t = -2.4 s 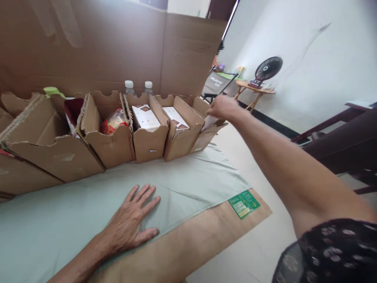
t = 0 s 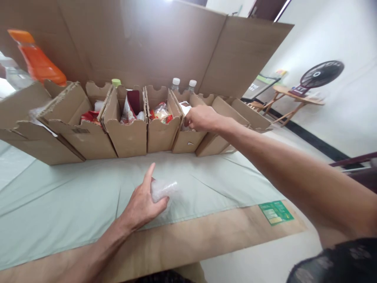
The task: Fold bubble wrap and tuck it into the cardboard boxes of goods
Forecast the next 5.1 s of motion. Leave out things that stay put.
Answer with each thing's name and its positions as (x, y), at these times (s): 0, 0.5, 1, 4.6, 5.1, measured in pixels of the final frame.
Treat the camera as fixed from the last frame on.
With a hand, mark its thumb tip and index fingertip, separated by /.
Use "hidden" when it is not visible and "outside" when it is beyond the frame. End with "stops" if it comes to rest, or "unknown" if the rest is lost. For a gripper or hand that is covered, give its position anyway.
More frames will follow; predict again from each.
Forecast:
bunch of bubble wrap rolls: (164, 189) (170, 197) (166, 192) (88, 227) (115, 190)
folded square of bubble wrap: (38, 115) (38, 115) (38, 115) (38, 115) (57, 94)
left hand: (162, 193)/(154, 162) (160, 206)/(171, 189) (160, 200)/(160, 192) (102, 227)/(97, 192) (111, 206)/(110, 182)
right hand: (190, 124)/(188, 124) (168, 139)/(160, 141) (161, 122)/(157, 122) (84, 168)/(87, 175) unknown

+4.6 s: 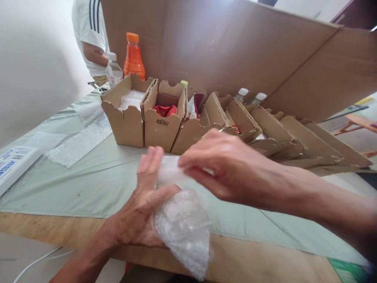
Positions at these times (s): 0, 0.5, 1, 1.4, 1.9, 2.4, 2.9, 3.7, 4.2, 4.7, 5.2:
cardboard box with red packets: (333, 149) (333, 149) (333, 149) (333, 149) (364, 169) (236, 178) stops
bunch of bubble wrap rolls: (180, 220) (171, 184) (170, 188) (187, 193) (182, 191) (183, 190) (182, 192) (145, 191) (138, 185) (78, 172) (35, 169)
folded square of bubble wrap: (133, 100) (175, 90) (317, 59) (211, 200) stops
left hand: (174, 222)/(172, 186) (168, 201)/(169, 178) (164, 198)/(166, 176) (177, 195)/(169, 173) (174, 189)/(167, 173) (174, 191)/(168, 174) (173, 190)/(167, 172) (139, 202)/(131, 157) (140, 220)/(136, 173) (91, 185)/(92, 171) (42, 195)/(43, 158)

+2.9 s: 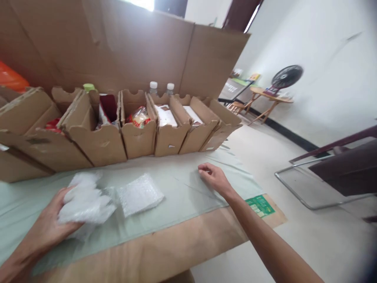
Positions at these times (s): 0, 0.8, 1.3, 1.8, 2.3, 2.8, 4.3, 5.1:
bunch of bubble wrap rolls: (87, 204) (49, 210) (55, 202) outside outside stops
folded square of bubble wrap: (140, 195) (140, 195) (140, 195) (140, 195) (140, 195) (63, 184) outside hidden
long bubble wrap strip: hidden hidden hidden hidden outside outside outside (20, 244)
left hand: (89, 204)/(82, 186) (13, 246)/outside (43, 260)/(16, 209) outside outside outside outside outside/(0, 223)
right hand: (202, 168)/(199, 168) (94, 202)/(91, 175) outside/(11, 169) outside (19, 204)/(24, 191) (55, 185)/(58, 183) outside (47, 215)/(64, 198)

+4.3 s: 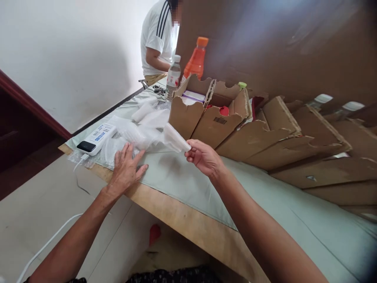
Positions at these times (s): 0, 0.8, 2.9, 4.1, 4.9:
cardboard box with red packets: (350, 197) (350, 197) outside outside outside
long bubble wrap strip: (176, 139) (196, 188) (240, 200) stops
left hand: (144, 163)/(145, 151) (189, 180)/(182, 166) (201, 203)/(216, 193) (216, 199)/(212, 191) (335, 239)/(324, 194)
right hand: (188, 141)/(188, 144) (214, 182)/(209, 172) outside unknown

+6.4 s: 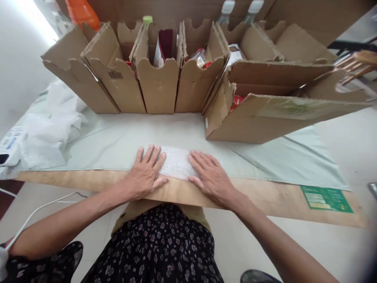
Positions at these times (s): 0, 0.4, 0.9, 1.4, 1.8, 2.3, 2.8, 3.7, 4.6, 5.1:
long bubble wrap strip: (177, 164) (180, 166) (180, 166) (180, 166) (180, 166) (191, 152) (198, 167) (181, 162) (176, 163) (175, 165)
left hand: (168, 178)/(166, 156) (173, 178)/(170, 155) (159, 182)/(161, 165) (165, 187)/(170, 171) (167, 184)/(171, 171) (162, 135)/(175, 133) (159, 151)/(160, 152) (190, 191)/(194, 170) (174, 183)/(179, 179) (173, 181)/(178, 174)
right hand: (189, 175)/(187, 156) (184, 186)/(179, 164) (191, 190)/(185, 172) (210, 188)/(205, 174) (213, 178)/(204, 178) (220, 205)/(210, 205) (246, 173)/(241, 174) (200, 190)/(194, 180) (191, 179)/(185, 176) (189, 178)/(183, 175)

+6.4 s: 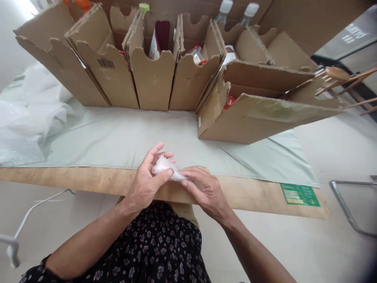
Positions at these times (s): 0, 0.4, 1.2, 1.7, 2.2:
long bubble wrap strip: (167, 169) (184, 183) (245, 190) (217, 159) outside
left hand: (173, 167)/(164, 144) (187, 170)/(185, 157) (272, 176)/(290, 152) (237, 163)/(230, 157) (288, 124)/(307, 83)
right hand: (182, 178)/(177, 176) (200, 185)/(195, 187) (244, 178)/(225, 179) (229, 174)/(224, 174) outside

